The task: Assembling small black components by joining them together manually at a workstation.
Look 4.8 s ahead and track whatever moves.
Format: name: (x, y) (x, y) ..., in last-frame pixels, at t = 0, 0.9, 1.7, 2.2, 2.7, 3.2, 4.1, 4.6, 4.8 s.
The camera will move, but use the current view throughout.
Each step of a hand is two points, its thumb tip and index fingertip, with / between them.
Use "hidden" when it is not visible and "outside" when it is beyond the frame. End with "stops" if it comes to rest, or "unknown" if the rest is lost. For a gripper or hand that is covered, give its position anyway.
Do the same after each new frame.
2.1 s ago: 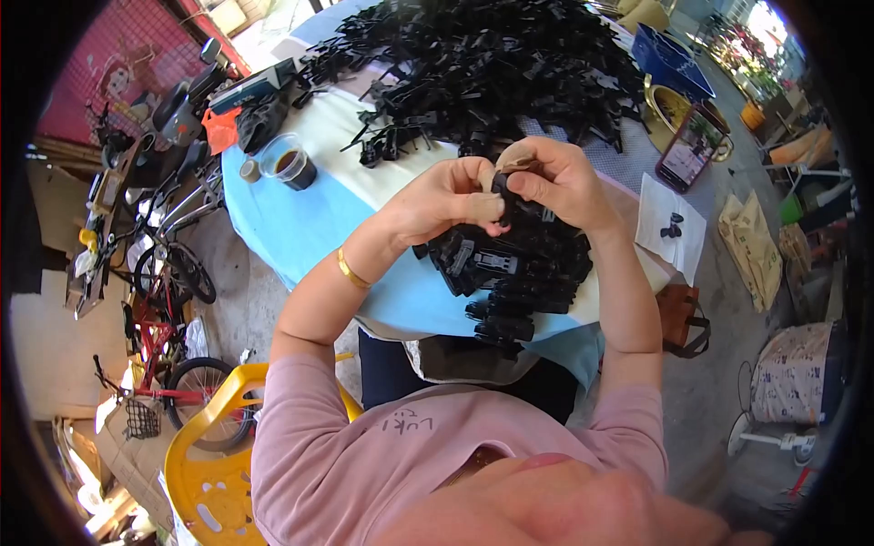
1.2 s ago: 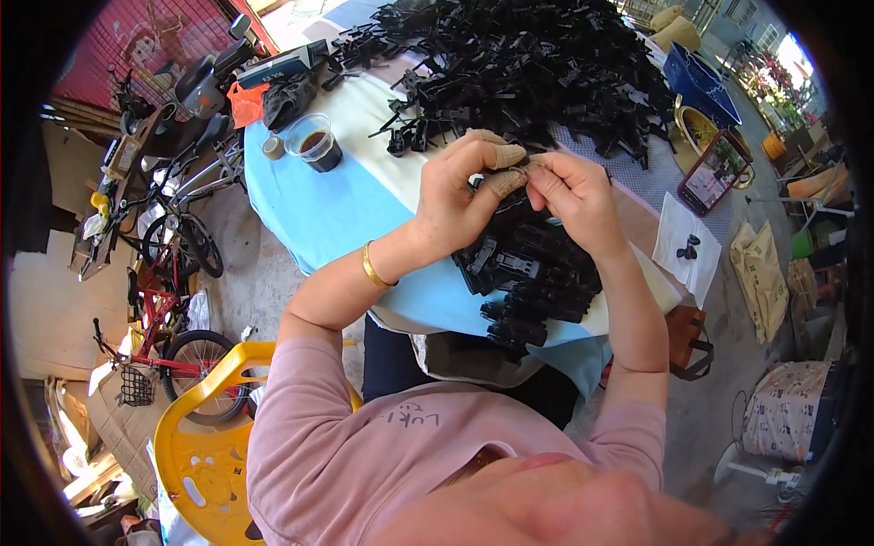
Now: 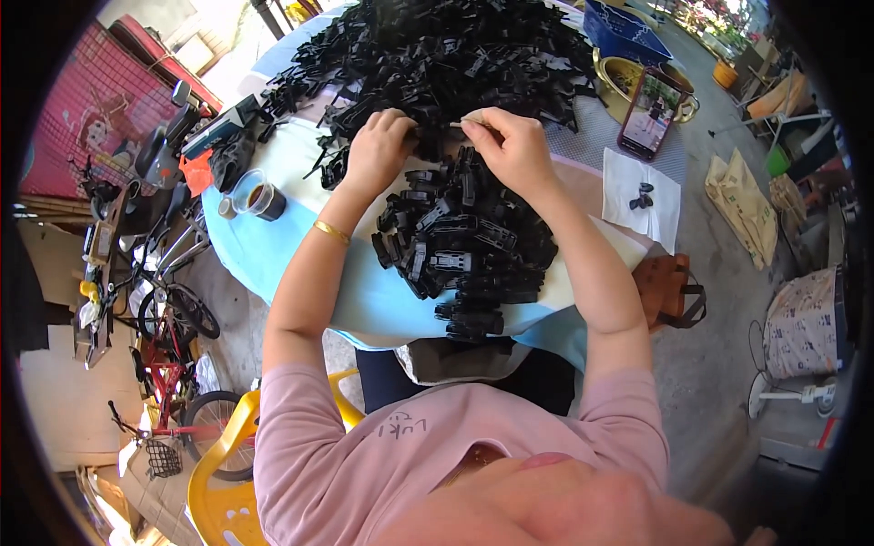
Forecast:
small trimming blade with blue handle: (460, 124) (465, 131) (475, 143) (456, 140) (456, 134) (448, 144) (491, 135) (463, 136) (465, 135)
small black plastic component: (414, 135) (393, 133) (441, 150) (416, 123) (431, 139) (428, 143) (458, 155) (446, 142) (453, 155)
left hand: (411, 144)/(413, 127) (408, 128)/(372, 73) (459, 186)/(451, 112) (417, 129)/(420, 102) (451, 160)/(443, 121) (441, 159)/(438, 130) (435, 166)/(448, 139) (443, 160)/(428, 151) (452, 178)/(437, 155)
right hand: (469, 124)/(470, 119) (449, 137)/(455, 119) (454, 150)/(452, 137) (450, 149)/(445, 134) (467, 125)/(456, 131) (449, 148)/(437, 146) (473, 148)/(463, 136) (467, 143)/(451, 123) (462, 141)/(451, 127)

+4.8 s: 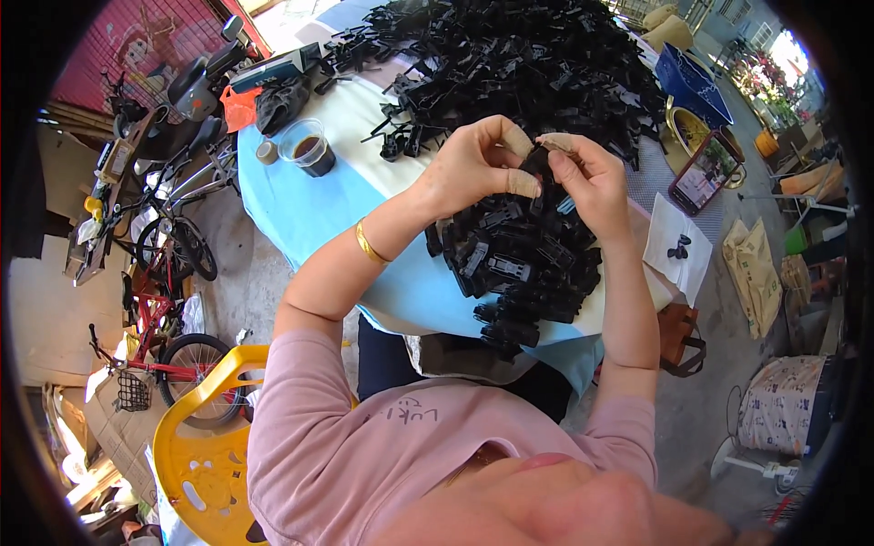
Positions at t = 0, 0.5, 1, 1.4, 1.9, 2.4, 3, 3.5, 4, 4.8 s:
small trimming blade with blue handle: (553, 149) (532, 155) (534, 158) (554, 140) (526, 157) (541, 157) (533, 150) (534, 154) (568, 163) (530, 151)
small black plastic component: (537, 164) (521, 145) (517, 157) hidden hidden hidden hidden hidden hidden hidden
small black plastic component: hidden hidden hidden (508, 148) (498, 134) (523, 141) (527, 139) (522, 150) (532, 167) (517, 143)
left hand: (530, 186)/(521, 159) (526, 164)/(519, 135) (526, 163)/(524, 146) (498, 144)/(508, 135) (487, 127)/(509, 99) (514, 152)/(527, 119) (521, 156)/(529, 127) (523, 162)/(528, 141) (527, 155)/(541, 140) (523, 163)/(529, 129)
right hand: (550, 154)/(540, 136) (540, 162)/(536, 160) (541, 158)/(532, 168) (568, 133)/(556, 137) (515, 172)/(522, 151) (532, 162)/(539, 156) (544, 151)/(534, 152) (539, 156)/(527, 163) (544, 169)/(554, 159) (541, 158)/(524, 154)

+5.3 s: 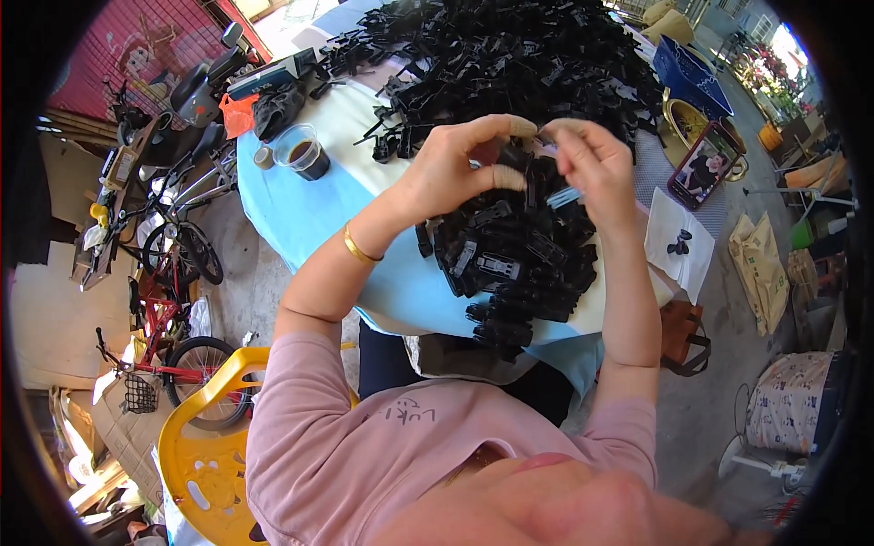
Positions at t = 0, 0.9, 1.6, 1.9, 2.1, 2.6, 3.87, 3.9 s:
small trimming blade with blue handle: (545, 134) (510, 164) (523, 143) (516, 147) (512, 148) (521, 151) stops
small black plastic component: hidden (493, 109) (507, 138) (502, 136) (501, 141) (497, 161) (503, 145) (502, 147)
left hand: (522, 177)/(529, 144) (492, 121)/(491, 101) (513, 162)/(513, 125) (509, 157)/(507, 124) (509, 159)/(505, 130) (511, 181)/(519, 116) (510, 160)/(510, 132) (509, 159)/(509, 132)
right hand: (560, 133)/(547, 127) (499, 174)/(507, 150) (533, 143)/(523, 142) (526, 151)/(512, 146) (521, 153)/(508, 147) (508, 170)/(516, 152) (527, 155)/(517, 157) (526, 156)/(515, 158)

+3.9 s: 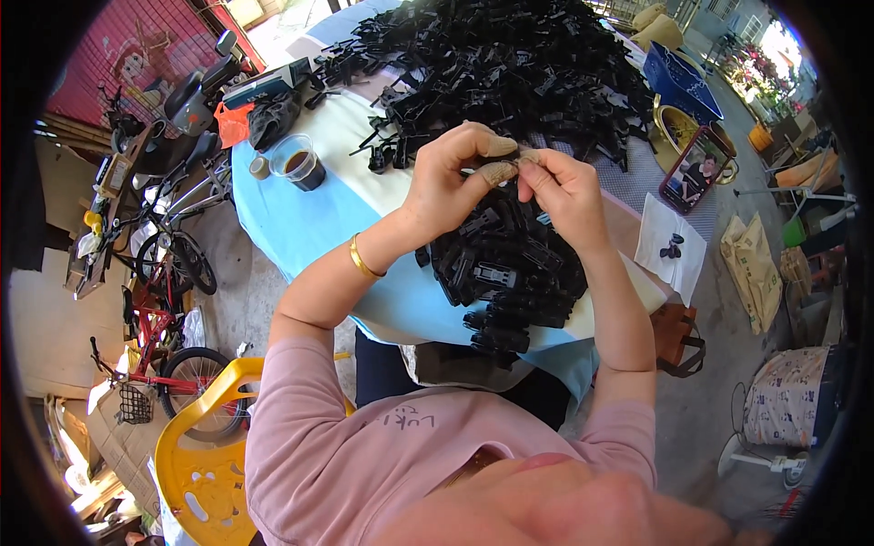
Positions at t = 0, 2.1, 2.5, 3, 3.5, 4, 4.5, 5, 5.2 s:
small trimming blade with blue handle: (516, 160) (500, 147) (493, 132) (544, 143) (521, 138) (506, 150) (570, 177) (523, 138) (481, 170)
small black plastic component: hidden (483, 139) (481, 137) (515, 165) (500, 138) (495, 142) hidden hidden hidden
small black plastic component: hidden hidden hidden hidden hidden hidden hidden (456, 158) (461, 127)
left hand: (506, 169)/(506, 142) (493, 149)/(491, 122) (497, 150)/(489, 116) (485, 197)/(503, 132) (497, 152)/(486, 150) (495, 156)/(493, 136) (503, 187)/(511, 116) (435, 164)/(453, 143) (466, 146)/(472, 114)
right hand: (522, 166)/(512, 168) (507, 150)/(493, 146) (510, 144)/(501, 143) (523, 159)/(518, 146) (524, 147)/(512, 137) (510, 154)/(504, 158) (561, 120)/(546, 128) (509, 144)/(510, 141) (480, 181)/(486, 163)

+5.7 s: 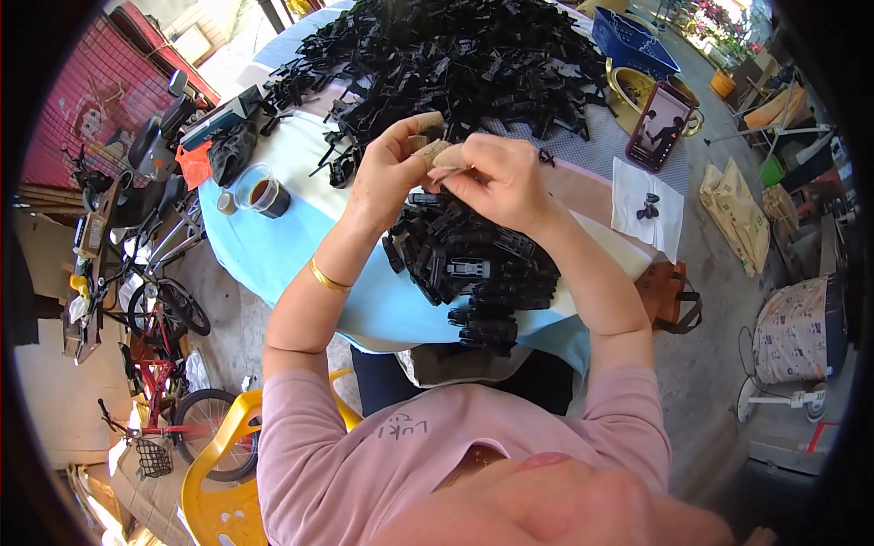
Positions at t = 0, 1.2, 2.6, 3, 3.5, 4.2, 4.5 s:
small trimming blade with blue handle: (451, 169) (451, 138) (455, 127) (450, 142) (456, 137) (469, 116) (467, 113)
small black plastic component: (432, 138) (442, 132) (434, 135) (432, 136) (432, 132) (470, 185) hidden
left hand: (437, 140)/(436, 120) (446, 150)/(439, 125) (448, 152)/(445, 117) (447, 151)/(441, 124) (438, 147)/(440, 114) (466, 199)/(483, 155) (380, 153)/(359, 132)
right hand: (446, 170)/(447, 164) (459, 141)/(452, 148) (468, 132)/(454, 137) (459, 145)/(447, 156) (466, 135)/(453, 137) (480, 116)/(476, 111) (479, 117)/(475, 110)

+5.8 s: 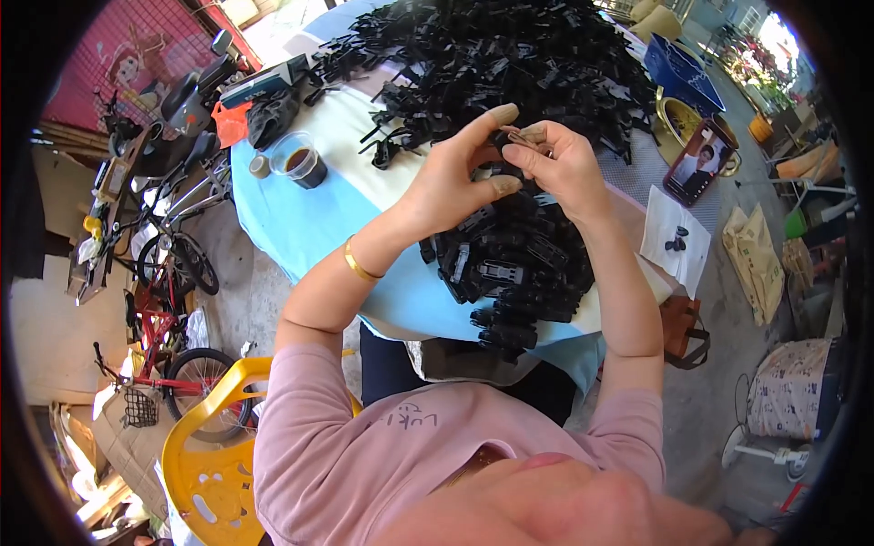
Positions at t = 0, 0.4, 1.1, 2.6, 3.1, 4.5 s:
small trimming blade with blue handle: (523, 141) (507, 142) (498, 124) (513, 141) (569, 178) (522, 138)
small black plastic component: (500, 153) (488, 130) (487, 131) (497, 137) hidden hidden
small black plastic component: hidden hidden hidden hidden (426, 118) (498, 141)
left hand: (514, 179)/(513, 112) (499, 152)/(502, 108) (498, 146)/(490, 101) (499, 151)/(497, 130) (446, 146)/(419, 107) (501, 162)/(504, 111)
right hand: (507, 148)/(509, 140) (515, 142)/(501, 140) (515, 138)/(506, 138) (516, 148)/(506, 150) (552, 117)/(542, 125) (507, 145)/(504, 143)

